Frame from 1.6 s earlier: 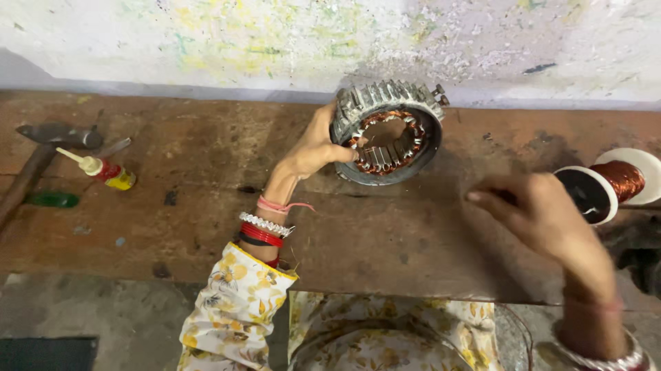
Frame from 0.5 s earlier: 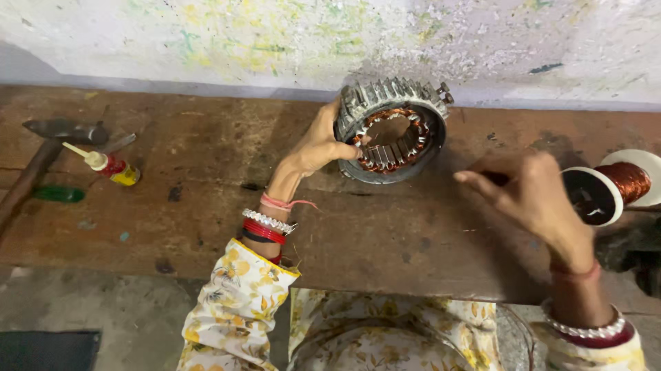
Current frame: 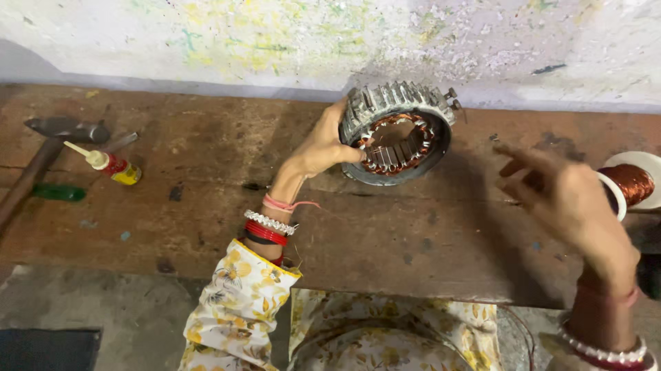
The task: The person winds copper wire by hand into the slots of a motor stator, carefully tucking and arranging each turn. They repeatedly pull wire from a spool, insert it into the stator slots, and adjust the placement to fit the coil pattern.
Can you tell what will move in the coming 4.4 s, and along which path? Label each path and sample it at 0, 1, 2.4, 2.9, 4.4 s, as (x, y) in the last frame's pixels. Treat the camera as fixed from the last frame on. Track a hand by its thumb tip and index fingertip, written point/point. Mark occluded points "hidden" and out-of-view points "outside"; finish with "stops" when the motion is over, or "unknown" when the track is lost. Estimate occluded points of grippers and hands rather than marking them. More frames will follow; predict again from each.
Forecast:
right hand: (506, 178)/(499, 151) (490, 197)/(505, 168) (438, 159)/(429, 166) (400, 154)/(406, 159) (443, 151)/(434, 113)

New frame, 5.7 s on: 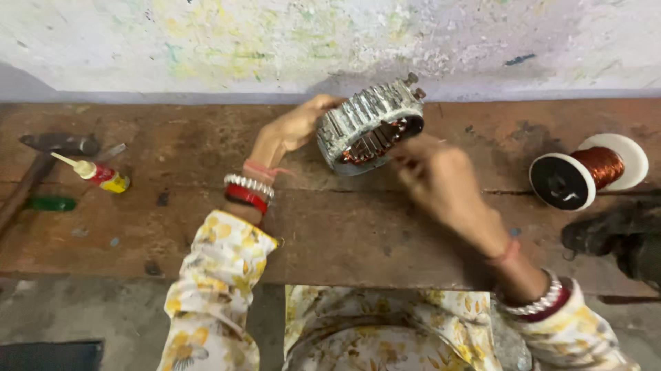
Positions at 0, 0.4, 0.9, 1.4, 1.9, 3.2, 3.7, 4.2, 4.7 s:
left hand: (337, 105)/(350, 102) (331, 124)/(356, 112) (348, 109)/(362, 102) (339, 103)/(344, 99) (338, 108)/(347, 95) (335, 132)/(349, 122) (340, 131)/(346, 129) (327, 131)/(339, 124) (337, 115)/(346, 116)
right hand: (399, 166)/(393, 155) (377, 158)/(373, 140) (368, 170)/(384, 157) (378, 165)/(378, 161) (373, 164)/(375, 157) (369, 161)/(375, 157) (378, 142)/(387, 142) (376, 138)/(390, 144) (408, 167)/(417, 173)

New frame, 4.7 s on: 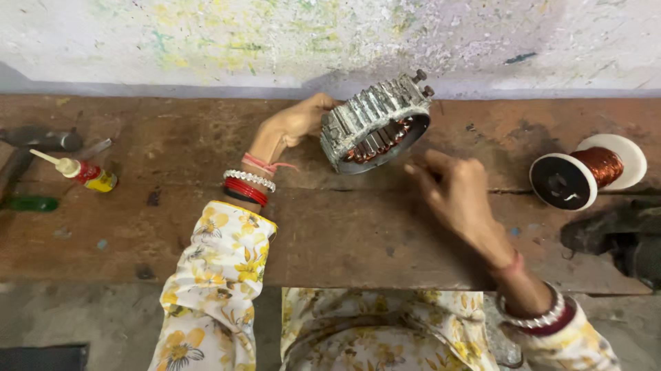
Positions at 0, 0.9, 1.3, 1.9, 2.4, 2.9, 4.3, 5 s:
left hand: (339, 112)/(349, 113) (360, 155)/(323, 91) (357, 155)/(321, 82) (359, 158)/(336, 95) (357, 160)/(342, 100) (354, 161)/(341, 103) (347, 157)/(344, 107) (361, 156)/(336, 107)
right hand: (413, 167)/(423, 173) (407, 164)/(409, 153) (382, 155)/(382, 139) (405, 163)/(415, 161) (374, 162)/(372, 154) (368, 169)/(376, 151) (380, 163)/(376, 144) (379, 147)/(387, 147)

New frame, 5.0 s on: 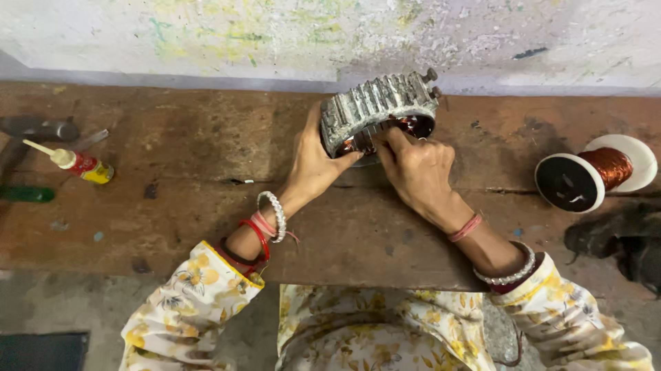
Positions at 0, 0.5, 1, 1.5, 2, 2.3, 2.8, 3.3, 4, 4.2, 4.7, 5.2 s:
left hand: (361, 152)/(336, 101) (362, 152)/(338, 112) (351, 153)/(342, 111) (348, 154)/(339, 121) (350, 157)/(340, 120) (349, 156)/(340, 120) (349, 156)/(340, 118) (348, 159)/(340, 116) (343, 162)/(343, 111) (344, 162)/(345, 109) (315, 127)/(330, 109) (323, 119)/(333, 109)
right hand: (380, 143)/(388, 143) (373, 155)/(380, 139) (361, 154)/(368, 145) (362, 157)/(367, 149) (369, 153)/(369, 145) (370, 149)/(370, 146) (366, 148)/(369, 143) (365, 153)/(365, 150) (364, 158)/(366, 142) (369, 154)/(369, 146) (375, 155)/(378, 133) (374, 155)/(375, 144)

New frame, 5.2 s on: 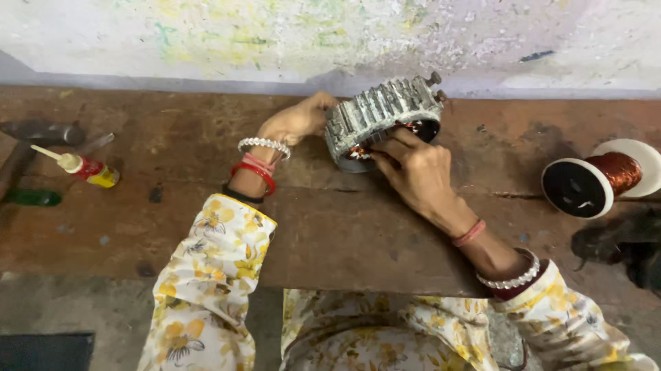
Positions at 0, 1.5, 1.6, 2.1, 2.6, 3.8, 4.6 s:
ribbed metal motor stator: (382, 123) (387, 118) (389, 119) (385, 120) (390, 118) (401, 116) (404, 117)
left hand: (325, 121)/(335, 111) (341, 135)/(351, 126) (340, 113)/(344, 106) (349, 124)/(358, 115) (350, 107)/(364, 107) (357, 105)/(371, 111) (363, 111)/(372, 117)
right hand: (376, 157)/(377, 147) (377, 145)/(389, 141) (381, 143)/(391, 141) (371, 155)/(372, 142) (372, 151)/(373, 143) (385, 139)/(385, 146) (396, 133)/(385, 139)

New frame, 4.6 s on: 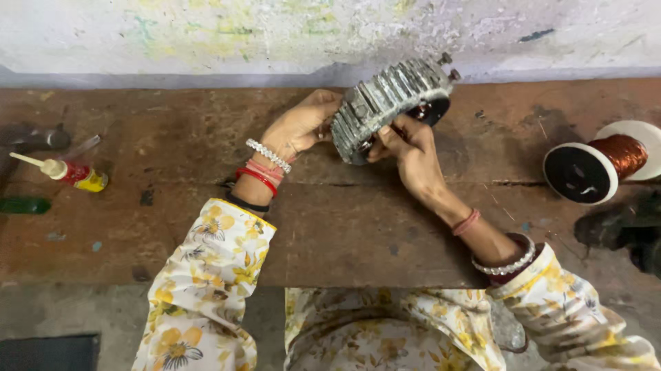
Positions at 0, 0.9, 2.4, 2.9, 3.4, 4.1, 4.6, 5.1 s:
ribbed metal motor stator: (391, 110) (389, 110) (371, 114) (362, 110) (345, 98) stops
small copper wire coil: hidden hidden (416, 151) (400, 174) (377, 163) (349, 164) (349, 169) (322, 169)
left hand: (350, 104)/(360, 111) (351, 104)/(360, 109) (349, 101)/(342, 70) (330, 97)/(335, 79) (294, 74)/(283, 66) (345, 160)/(358, 153) (350, 148)/(355, 151) (335, 180)/(333, 173)
right hand: (383, 127)/(373, 134) (379, 125)/(375, 132) (454, 151)/(435, 150) (432, 172)/(418, 174) (395, 173)/(391, 171) (437, 147)/(417, 127) (418, 159)/(414, 152) (450, 112)/(448, 118)

